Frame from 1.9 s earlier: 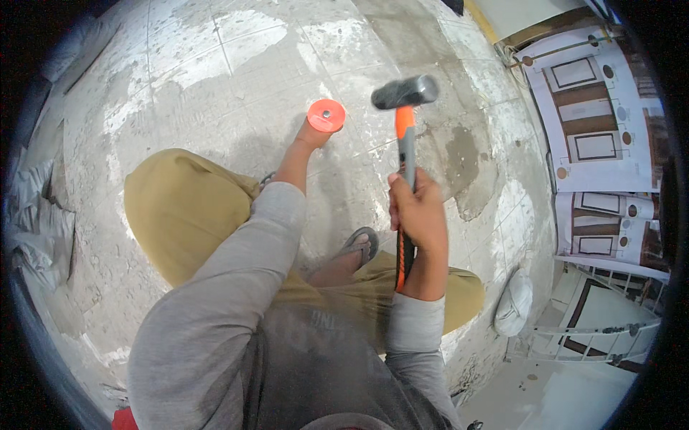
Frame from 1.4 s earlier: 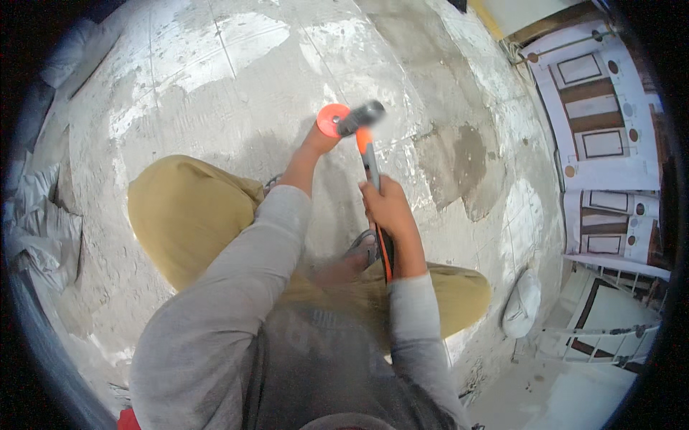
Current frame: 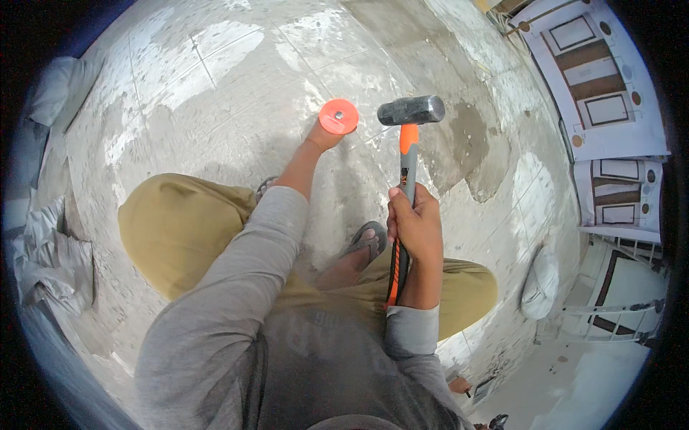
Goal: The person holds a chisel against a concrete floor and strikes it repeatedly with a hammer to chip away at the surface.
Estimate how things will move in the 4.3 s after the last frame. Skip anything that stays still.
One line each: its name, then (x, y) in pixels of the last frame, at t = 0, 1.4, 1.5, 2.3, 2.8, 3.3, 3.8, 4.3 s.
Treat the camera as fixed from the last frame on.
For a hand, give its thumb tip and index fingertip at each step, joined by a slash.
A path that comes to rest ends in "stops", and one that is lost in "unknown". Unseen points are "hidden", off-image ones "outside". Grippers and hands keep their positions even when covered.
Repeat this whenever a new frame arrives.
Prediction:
sledge hammer with orange and grey handle: (408, 170) (380, 144) (377, 161) (509, 106) (386, 166) (459, 119) (384, 165) (461, 123)
chisel with orange hand guard: (338, 117) (352, 119) (344, 122) (352, 123) (345, 122) (340, 121) (337, 122) (345, 125)
left hand: (354, 128)/(348, 112) (365, 132)/(364, 116) (362, 133)/(365, 117) (361, 130)/(359, 118) (364, 130)/(361, 114) (352, 130)/(347, 118) (353, 134)/(351, 118) (356, 134)/(353, 121)
right hand: (394, 189)/(394, 196) (371, 163)/(382, 167) (371, 179)/(377, 188) (476, 132)/(469, 141) (380, 186)/(383, 195) (432, 144)/(429, 156) (376, 186)/(379, 194) (431, 151)/(430, 160)

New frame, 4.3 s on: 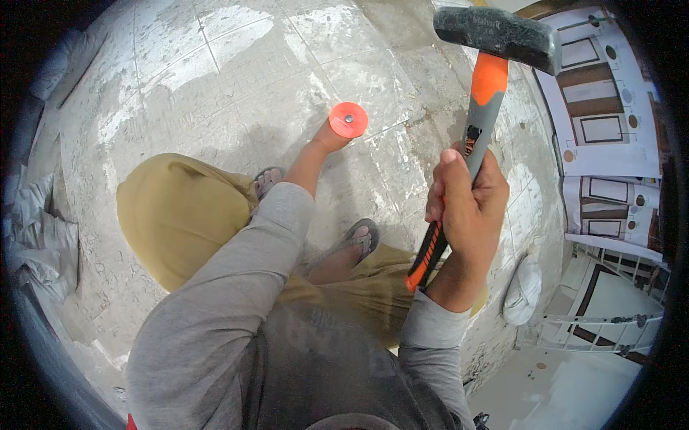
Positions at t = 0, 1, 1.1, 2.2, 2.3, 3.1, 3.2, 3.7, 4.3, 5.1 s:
sledge hammer with orange and grey handle: (477, 131) (587, 129) (578, 122) (393, 142) (386, 150) (490, 115) (468, 120) (416, 154) (406, 127) (437, 130)
chisel with orange hand guard: (348, 120) (347, 108) (344, 108) (363, 112) (358, 115) (353, 106) (361, 109) (345, 100) (359, 106) (353, 108)
left hand: (358, 130)/(356, 117) (358, 119)/(357, 109) (356, 119)/(355, 109) (379, 119)/(379, 107) (381, 124)/(383, 112) (371, 117)/(364, 104) (370, 115)/(367, 105) (365, 106)/(356, 99) (374, 113)/(372, 103) (370, 115)/(363, 106)
right hand: (447, 154)/(443, 162) (532, 123)/(520, 125) (503, 116)/(493, 121) (386, 162)/(396, 165) (385, 170)/(394, 173) (464, 136)/(460, 145) (436, 137)/(436, 144) (405, 173)/(406, 182) (397, 148)/(404, 155) (416, 146)/(418, 156)

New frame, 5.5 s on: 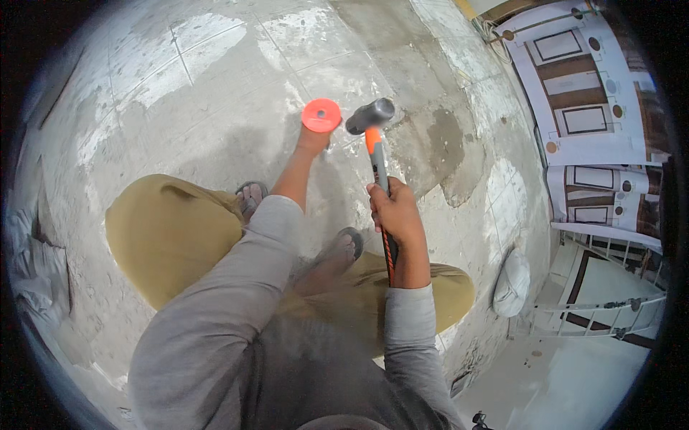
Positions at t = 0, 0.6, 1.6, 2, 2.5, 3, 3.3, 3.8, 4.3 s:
sledge hammer with orange and grey handle: (379, 168) (539, 133) (465, 120) (418, 120) (399, 146) (485, 120) (372, 162) (510, 119) (364, 163)
chisel with orange hand guard: (321, 116) (332, 113) (337, 115) (334, 110) (320, 104) (334, 113) (332, 122) (323, 112) (328, 119)
left hand: (340, 116)/(333, 111) (346, 119)/(340, 107) (354, 123)/(344, 110) (352, 118)/(343, 107) (341, 112)/(331, 102) (341, 123)/(339, 110) (354, 130)/(351, 114) (332, 120)/(329, 108) (345, 127)/(344, 112)
right hand: (372, 186)/(374, 195) (512, 153)/(499, 156) (444, 142)/(439, 154) (396, 143)/(399, 150) (390, 163)/(391, 174) (434, 127)/(432, 132) (366, 179)/(369, 188) (481, 143)/(472, 149) (361, 177)/(367, 181)

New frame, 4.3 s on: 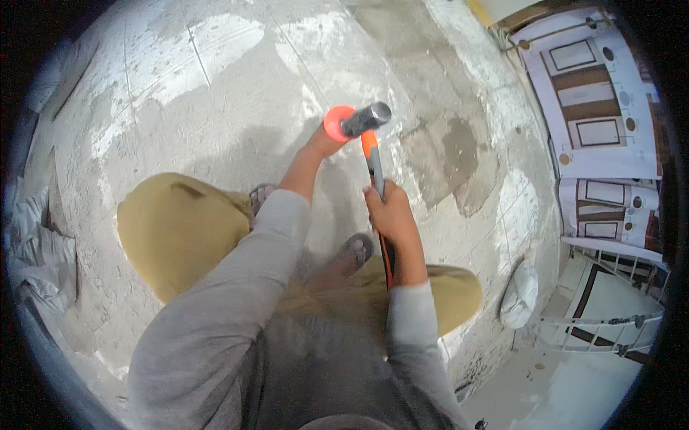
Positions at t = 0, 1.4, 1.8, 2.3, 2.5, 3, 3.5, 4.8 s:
sledge hammer with orange and grey handle: (375, 169) (416, 161) (491, 149) (383, 177) (428, 160) (370, 173) (440, 156) (552, 141)
chisel with orange hand guard: (339, 124) (331, 122) (336, 127) (324, 119) (331, 121) (343, 129) (331, 115) (338, 117)
left hand: (356, 132)/(355, 117) (340, 130)/(337, 119) (347, 137)/(344, 123) (337, 128)/(336, 115) (346, 129)/(339, 116) (356, 134)/(357, 121) (344, 124)/(340, 112) (344, 125)/(343, 114)
right hand: (371, 183)/(377, 187) (400, 186)/(399, 195) (430, 158)/(430, 163) (371, 200)/(373, 209) (409, 186)/(408, 192) (365, 183)/(371, 188) (416, 182)/(415, 192) (514, 137)/(499, 148)

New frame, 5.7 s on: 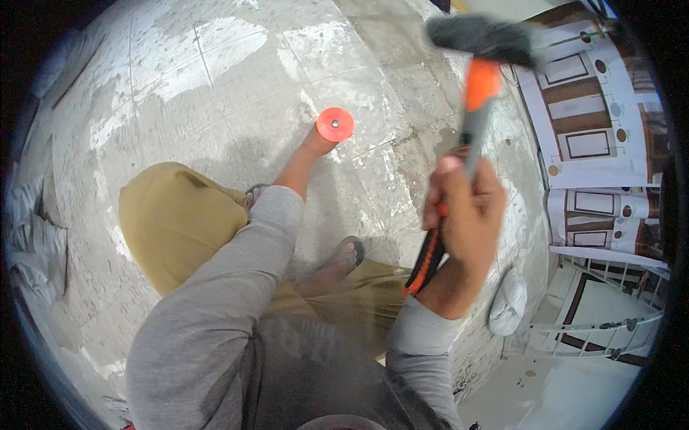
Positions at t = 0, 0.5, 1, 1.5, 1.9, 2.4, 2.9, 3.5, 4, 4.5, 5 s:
sledge hammer with orange and grey handle: (472, 137) (367, 166) (430, 153) (373, 160) (401, 175) (404, 137) (375, 191) (365, 145) (393, 175) (385, 144) (418, 158)
chisel with orange hand guard: (335, 125) (324, 121) (320, 119) (341, 128) (326, 123) (320, 131) (314, 125) (320, 127) (318, 122) (339, 122) (339, 121)
left hand: (343, 130)/(342, 121) (344, 129)/(340, 117) (332, 126)/(328, 114) (349, 141)/(350, 127) (337, 132)/(335, 120) (335, 139)/(333, 127) (333, 129)/(325, 121) (338, 130)/(333, 119) (338, 126)/(329, 118) (355, 133)/(350, 121) (355, 131)/(347, 118)
right hand: (449, 159)/(444, 168) (362, 179)/(366, 188) (412, 172)/(410, 184) (372, 180)/(378, 183) (387, 192)/(387, 201) (382, 157)/(387, 161) (365, 205)/(365, 216) (357, 168)/(368, 170) (380, 192)/(382, 202) (374, 165)/(384, 169) (405, 178)/(404, 189)

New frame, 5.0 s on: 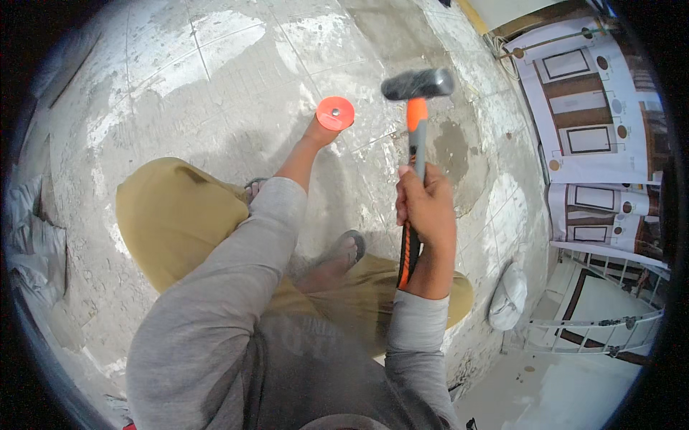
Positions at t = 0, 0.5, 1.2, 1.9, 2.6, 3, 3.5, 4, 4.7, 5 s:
sledge hammer with orange and grey handle: (417, 150) (377, 158) (500, 127) (353, 195) (348, 224) (366, 215) (375, 214) (388, 201) stops
chisel with orange hand guard: (335, 113) (346, 122) (342, 114) (329, 96) (288, 29) (250, 39) (273, 51) (275, 47) (230, 39) (232, 40)
left hand: (351, 123)/(344, 110) (363, 130)/(366, 118) (350, 122)/(347, 110) (354, 107)/(349, 96) (285, 44)/(289, 37) (250, 58)/(251, 52) (268, 69)/(268, 61) (276, 69)/(266, 61) (242, 57)/(237, 52) (240, 61)/(236, 55)
right hand: (403, 171)/(403, 182) (373, 173)/(380, 180) (467, 135)/(459, 144) (348, 210)/(350, 219) (344, 243)/(351, 236) (398, 241)/(405, 231) (396, 222)/(410, 215) (404, 189)/(413, 184) (405, 181)/(413, 180) (405, 180)/(413, 174)

